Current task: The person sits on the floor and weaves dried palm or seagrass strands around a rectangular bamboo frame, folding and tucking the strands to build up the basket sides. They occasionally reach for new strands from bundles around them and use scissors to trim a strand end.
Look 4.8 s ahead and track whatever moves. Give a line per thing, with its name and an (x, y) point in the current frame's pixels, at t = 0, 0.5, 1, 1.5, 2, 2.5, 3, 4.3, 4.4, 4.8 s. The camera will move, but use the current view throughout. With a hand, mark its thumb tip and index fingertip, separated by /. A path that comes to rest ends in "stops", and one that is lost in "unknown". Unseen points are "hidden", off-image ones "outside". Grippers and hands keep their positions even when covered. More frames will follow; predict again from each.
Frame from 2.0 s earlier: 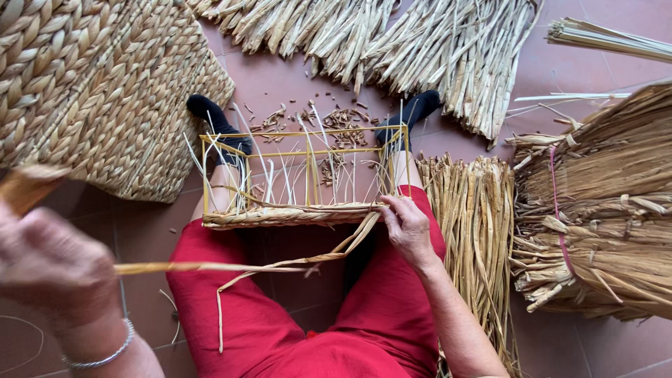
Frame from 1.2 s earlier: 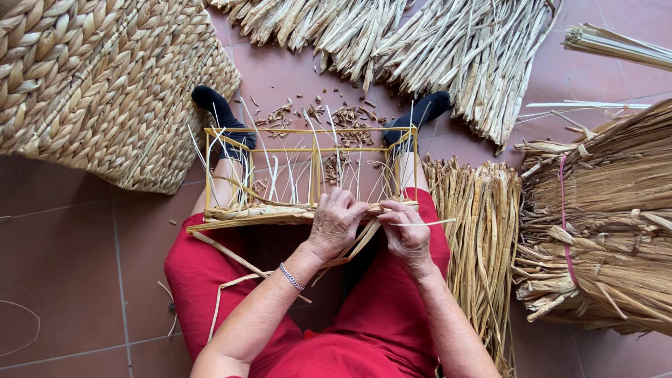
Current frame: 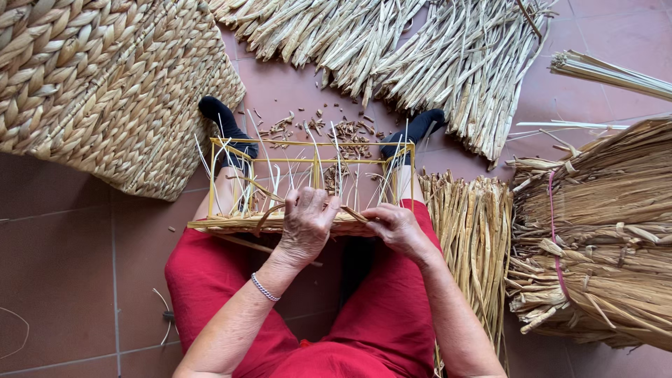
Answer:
long dried seagrass strand: (262, 224) (259, 239) (261, 266) (270, 260) (276, 262) (252, 257) hidden hidden hidden hidden
left hand: (332, 202)/(337, 194) (358, 204)/(353, 200) (357, 226)/(362, 232) (307, 220)/(307, 219) (263, 230)/(251, 230) (331, 262)/(326, 244) (328, 214)/(334, 201) (316, 217)/(314, 210) (309, 220)/(313, 216) (302, 241)/(305, 237)
right hand: (369, 225)/(364, 215) (372, 214)/(371, 211) (364, 215)/(364, 207) (360, 213)/(365, 211) (362, 212)/(372, 193) (361, 209)/(360, 205) (361, 216)/(361, 210) (345, 220)/(352, 217) (345, 216)/(348, 213) (353, 213)/(356, 213)

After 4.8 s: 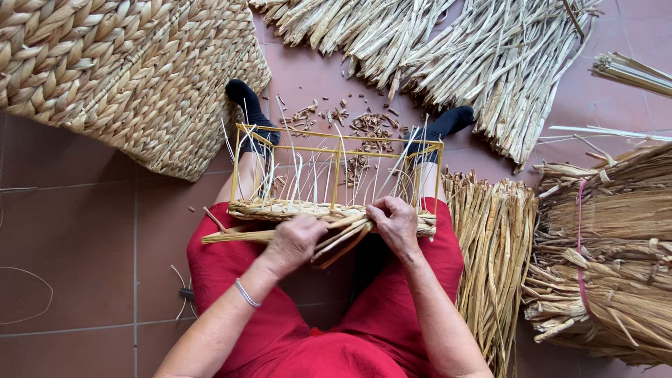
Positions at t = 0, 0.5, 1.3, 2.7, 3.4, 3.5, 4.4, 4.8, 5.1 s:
left hand: (317, 232)/(321, 228) (303, 210)/(296, 195) (321, 215)/(312, 213) (356, 183)/(354, 181) (331, 210)/(330, 196) (330, 209)/(327, 206) (292, 211)/(287, 198) (295, 235)/(288, 233) (286, 195)/(290, 186)
right hand: (370, 208)/(373, 208) (368, 206)/(383, 177) (360, 220)/(355, 209) (370, 210)/(369, 204) (358, 217)/(359, 208) (353, 210)/(357, 201) (353, 203)/(360, 181) (348, 205)/(343, 198) (343, 215)/(344, 207)

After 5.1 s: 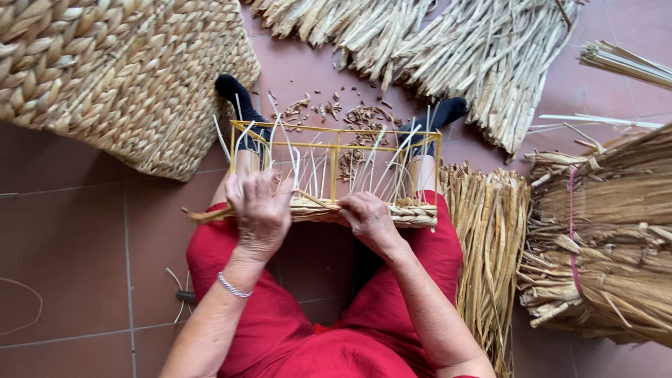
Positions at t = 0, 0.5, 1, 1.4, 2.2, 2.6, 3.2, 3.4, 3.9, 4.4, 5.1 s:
rectangular basket frame with partly woven sides: (334, 178) (340, 181) (342, 179) (344, 180) (336, 180) (334, 183) (330, 183) (330, 180) (351, 177) (364, 178) (363, 175)
left hand: (283, 193)/(287, 184) (327, 189)/(319, 160) (341, 168)/(344, 164) (338, 165)/(337, 149) (288, 199)/(287, 218) (274, 206)/(277, 220) (246, 218)/(255, 226) (151, 192)/(182, 189) (249, 218)/(263, 213) (319, 256)/(307, 237) (309, 226)/(311, 219)
right hand: (341, 210)/(342, 202) (354, 196)/(356, 182) (359, 193)/(356, 174) (333, 201)/(341, 200) (435, 189)/(429, 195) (434, 189)/(429, 195) (430, 219)/(435, 204) (426, 217)/(434, 202) (444, 196)/(455, 179) (410, 208)/(411, 200) (367, 215)/(356, 197)

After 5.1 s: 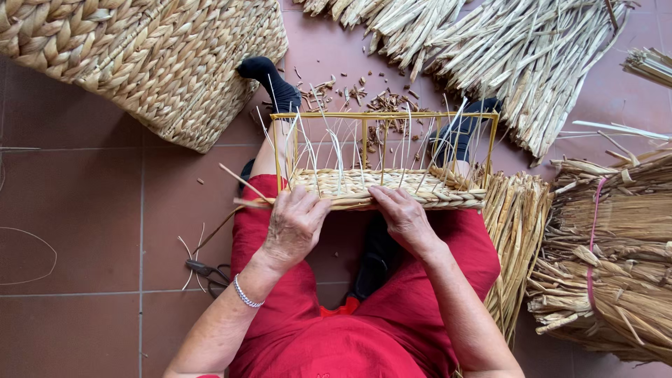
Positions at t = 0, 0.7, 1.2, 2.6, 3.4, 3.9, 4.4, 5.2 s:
rectangular basket frame with partly woven sides: (383, 166) (384, 167) (382, 167) (347, 161) (350, 160) (384, 166) (391, 166) (390, 166)
long golden dried seagrass strand: hidden hidden hidden (491, 274) (494, 268) (353, 255) (50, 227) (240, 200)
left hand: (323, 211)/(326, 204) (368, 184)/(365, 186) (371, 230)/(372, 222) (283, 202)/(277, 198) (283, 205)/(280, 192) (307, 211)/(324, 200) (44, 201)/(29, 196) (372, 199)/(366, 185)
right hand: (382, 207)/(372, 187) (377, 196)/(378, 190) (368, 195)/(368, 189) (477, 234)/(479, 228) (488, 238)/(493, 239) (376, 277)/(371, 269) (387, 205)/(387, 193) (382, 208)/(383, 206)

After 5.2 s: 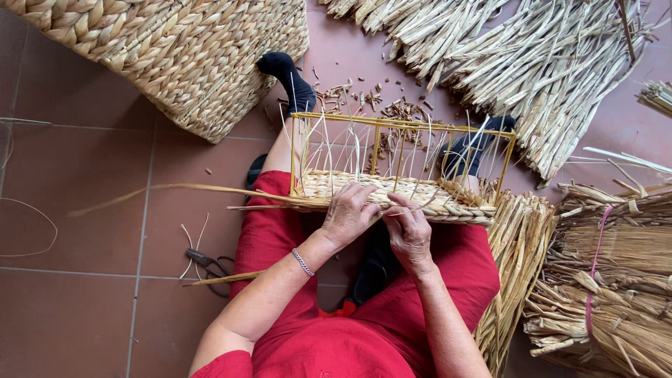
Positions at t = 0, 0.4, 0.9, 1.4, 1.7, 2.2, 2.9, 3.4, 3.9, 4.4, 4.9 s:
long golden dried seagrass strand: (247, 193) (259, 189) (255, 187) (260, 189) (257, 186) (261, 197) (261, 194) (240, 254) (230, 267) (267, 218) (273, 207)
left hand: (377, 205)/(373, 191) (374, 209)/(370, 201) (333, 239)/(334, 235) (337, 209)/(343, 199) (359, 188)/(352, 189) (352, 204)/(358, 206) (316, 216)/(320, 211) (256, 203)/(260, 195) (325, 233)/(328, 212) (324, 230)/(331, 221) (331, 235)/(335, 220)
right hand: (387, 215)/(389, 212) (384, 201)/(386, 200) (378, 198)/(370, 187) (374, 204)/(373, 197) (378, 203)/(376, 196) (369, 197)/(370, 193) (361, 199)/(367, 200) (364, 192)/(372, 186) (364, 192)/(362, 189) (363, 198)/(360, 191) (358, 201)/(356, 195)

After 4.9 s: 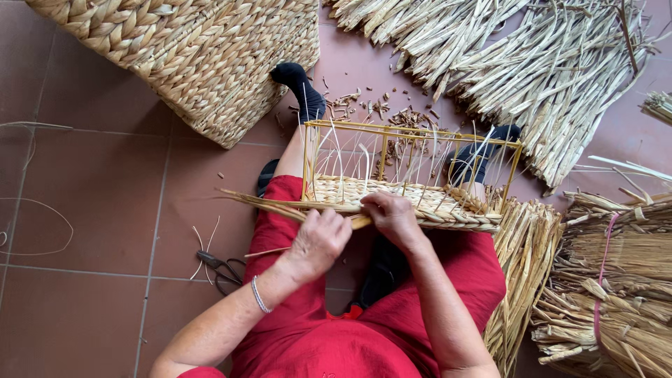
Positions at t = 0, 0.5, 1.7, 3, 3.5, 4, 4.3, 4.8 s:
left hand: (340, 238)/(344, 223) (356, 226)/(361, 217) (335, 213)/(336, 194) (341, 245)/(329, 235) (322, 199)/(326, 191) (348, 190)/(346, 191) (339, 191)/(344, 196) (320, 215)/(314, 185)
right hand: (366, 205)/(364, 199) (371, 210)/(371, 203) (362, 214)/(363, 211) (361, 201)/(366, 183) (355, 210)/(356, 198) (362, 203)/(363, 199) (358, 199)/(361, 194) (353, 208)/(352, 202)

